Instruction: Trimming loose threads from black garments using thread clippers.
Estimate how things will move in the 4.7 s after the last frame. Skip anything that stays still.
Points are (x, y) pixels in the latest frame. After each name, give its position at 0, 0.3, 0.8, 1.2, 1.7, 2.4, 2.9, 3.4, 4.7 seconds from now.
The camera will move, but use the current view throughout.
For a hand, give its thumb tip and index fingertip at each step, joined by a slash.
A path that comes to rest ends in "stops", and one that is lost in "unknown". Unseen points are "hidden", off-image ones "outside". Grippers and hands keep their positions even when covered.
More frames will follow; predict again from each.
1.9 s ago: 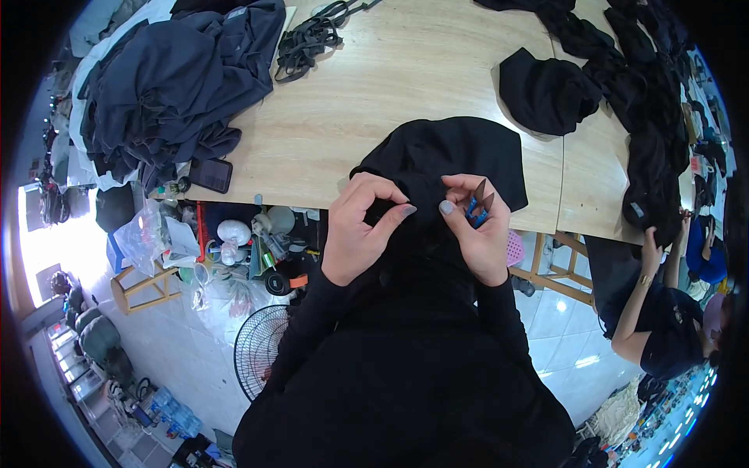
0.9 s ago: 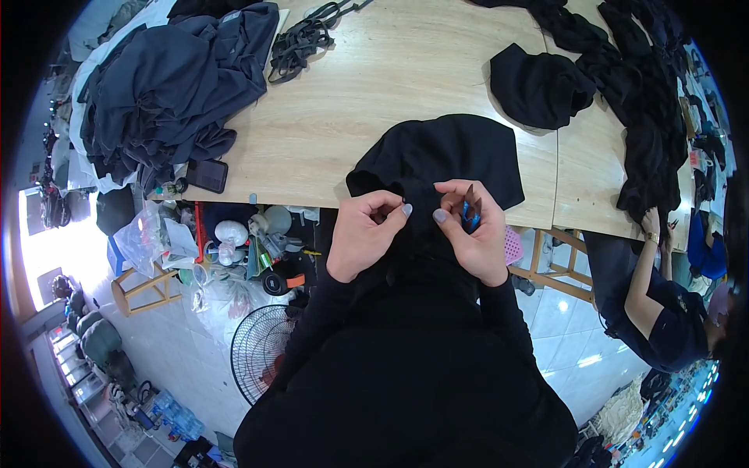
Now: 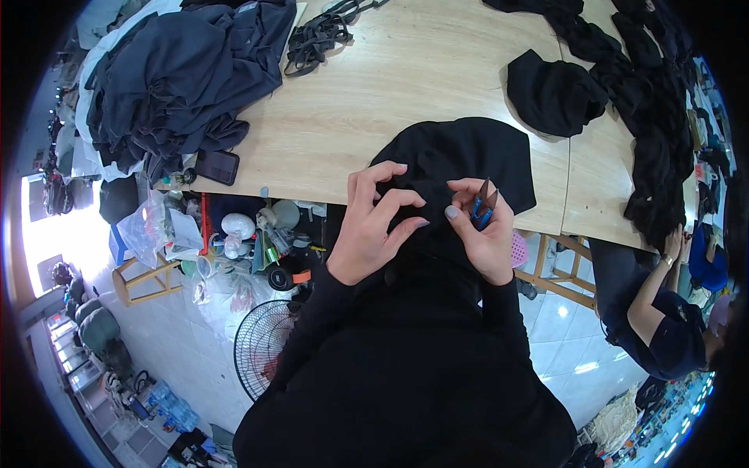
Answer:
blue thread clippers: (482, 207) (484, 211) (488, 211) (487, 210) (484, 212) (488, 213) (474, 220) (477, 213) (453, 215)
left hand: (418, 220)/(416, 205) (420, 219)/(415, 210) (416, 215)/(414, 210) (384, 182)/(380, 179) (416, 226)/(415, 212) (416, 211)/(399, 195) (407, 208)/(392, 188) (402, 213)/(415, 201) (418, 206)/(413, 177)
right hand: (449, 209)/(453, 187) (450, 215)/(454, 192) (452, 216)/(458, 193) (451, 214)/(455, 191) (450, 217)/(452, 195) (454, 213)/(456, 194) (445, 220)/(445, 202) (448, 214)/(449, 195) (439, 215)/(453, 196)

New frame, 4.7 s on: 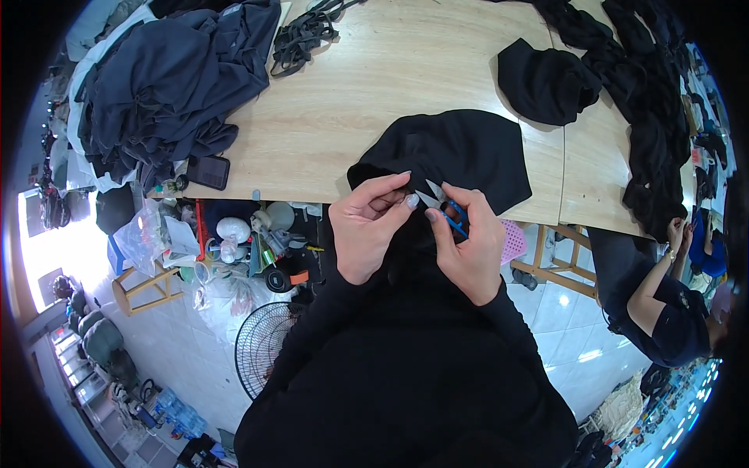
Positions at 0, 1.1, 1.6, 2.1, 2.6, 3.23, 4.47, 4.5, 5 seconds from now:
black garment: (435, 170) (433, 168) (433, 168) (435, 170) (434, 169) (434, 168) (433, 167) (434, 166) (454, 190)
blue thread clippers: (447, 209) (444, 206) (443, 207) (442, 209) (442, 209) (438, 205) (459, 211) (460, 211) (506, 195)
left hand: (411, 202)/(404, 172) (409, 202)/(404, 174) (411, 203)/(405, 175) (409, 205)/(405, 178) (409, 203)/(403, 175) (408, 202)/(400, 174) (404, 184)/(405, 170) (403, 185)/(405, 169) (428, 224)/(440, 208)
right hand: (433, 211)/(446, 190) (430, 208)/(443, 187) (431, 208)/(444, 190) (432, 209)/(445, 191) (430, 209)/(442, 191) (426, 204)/(439, 187) (436, 199)/(443, 183) (439, 199)/(443, 186) (478, 187)/(473, 180)

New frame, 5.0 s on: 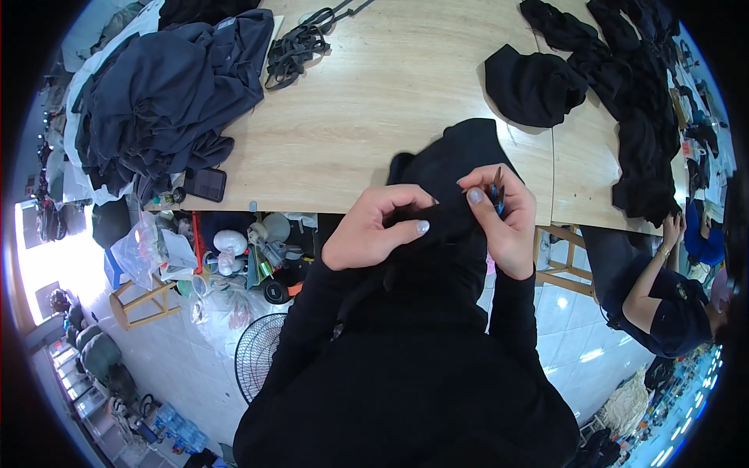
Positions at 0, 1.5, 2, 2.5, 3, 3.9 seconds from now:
black garment: (447, 193) (405, 181) stops
blue thread clippers: (497, 195) (441, 234) (488, 194) (456, 207) (437, 238) (440, 211)
left hand: (422, 227)/(434, 212) (406, 216)/(379, 175) (385, 207)/(362, 169) (402, 211)/(392, 178) (410, 213)/(411, 187) (398, 215)/(390, 207)
right hand: (470, 189)/(464, 182) (430, 209)/(420, 190) (458, 185)/(455, 186) (434, 202)/(436, 198) (425, 235)/(420, 219) (416, 217)/(442, 198)

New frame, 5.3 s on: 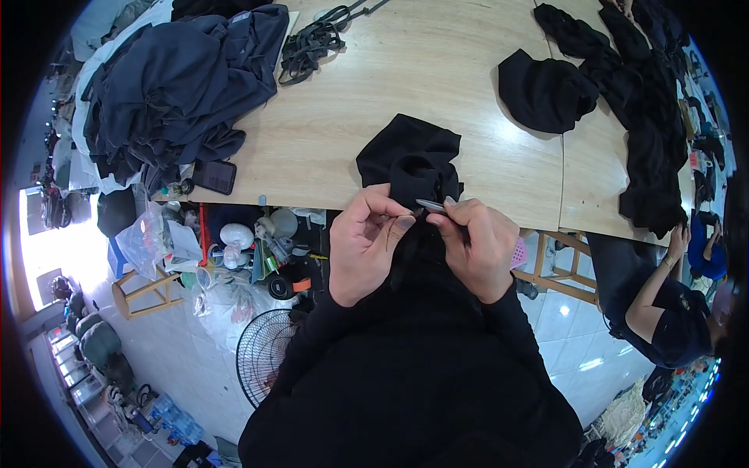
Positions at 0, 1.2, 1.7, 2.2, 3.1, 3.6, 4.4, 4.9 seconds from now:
blue thread clippers: (446, 213) (444, 228) (443, 242) (479, 210) (441, 212) (443, 212) (443, 213) (465, 225)
left hand: (411, 217)/(403, 211) (394, 208)/(389, 171) (419, 215)/(418, 189) (388, 197)/(387, 189) (398, 208)/(392, 202) (404, 210)/(397, 204) (399, 208)/(391, 200) (417, 216)/(389, 177)
right hand: (428, 219)/(450, 212) (438, 208)/(435, 184) (445, 227)/(441, 218) (454, 203)/(473, 192) (423, 213)/(448, 207) (424, 212)/(448, 208) (421, 217)/(442, 208) (437, 205)/(449, 196)

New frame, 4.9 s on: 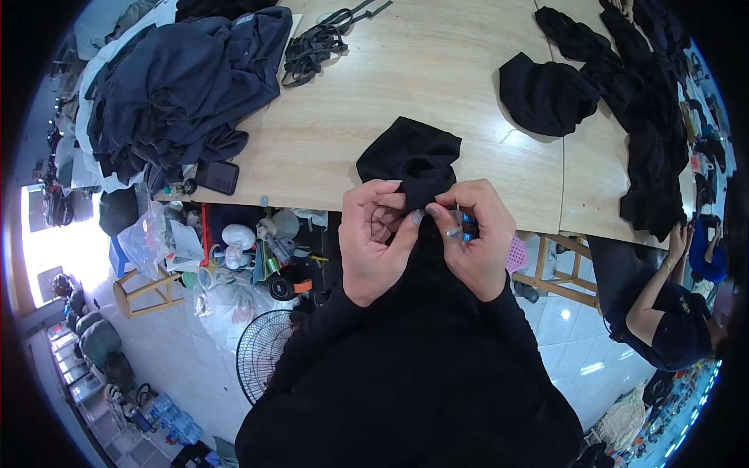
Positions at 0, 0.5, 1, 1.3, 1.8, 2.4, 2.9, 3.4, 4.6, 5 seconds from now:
blue thread clippers: (463, 226) (469, 217) (453, 232) (465, 228) (456, 218) (450, 219) (452, 232) (473, 237) (490, 241) (479, 256)
left hand: (415, 218)/(388, 179) (417, 216)/(407, 189) (414, 214)/(405, 187) (412, 213)/(416, 197) (410, 218)/(401, 188) (417, 221)/(386, 189) (421, 229)/(396, 191) (415, 234)/(406, 168) (410, 222)/(404, 165) (408, 208)/(406, 172)
right hand: (435, 206)/(447, 198) (441, 209)/(451, 207) (443, 203)/(443, 193) (448, 206)/(450, 204) (436, 222)/(461, 204) (429, 223)/(454, 215) (430, 221)/(435, 191) (454, 205)/(454, 182) (463, 211)/(459, 209) (524, 192)/(507, 237)

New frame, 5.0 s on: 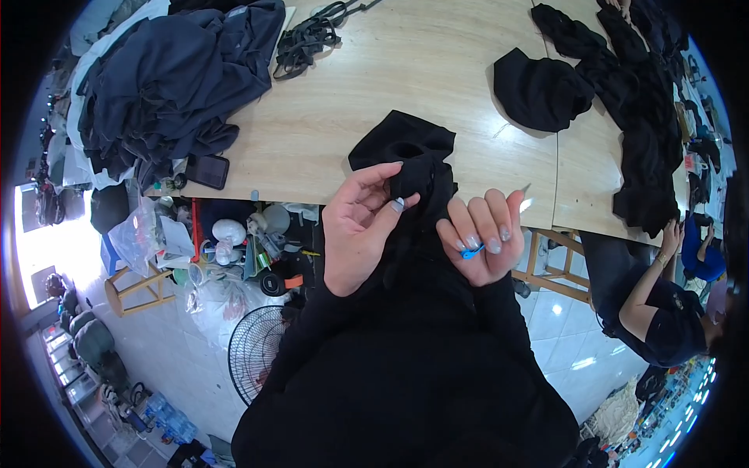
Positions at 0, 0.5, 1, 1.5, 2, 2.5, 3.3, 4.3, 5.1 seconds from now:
black garment: (413, 184) (414, 186) (398, 180) (384, 170) (380, 173) (387, 175) stops
blue thread clippers: (473, 250) hidden hidden hidden (438, 205) (420, 208) (413, 209) stops
left hand: (400, 201)/(398, 164) (391, 202)/(393, 168) (373, 196)/(368, 169) (347, 173)/(349, 171) (355, 199)/(353, 191) (378, 211)/(369, 206) (357, 198)/(355, 195) stops
right hand: (519, 186)/(502, 231) (521, 191)/(509, 246) (510, 192)/(491, 244) (511, 185)/(490, 236) (421, 215)/(435, 195) (396, 217)/(425, 197) (395, 216)/(423, 206) (391, 214)/(421, 203) (395, 208)/(420, 204)

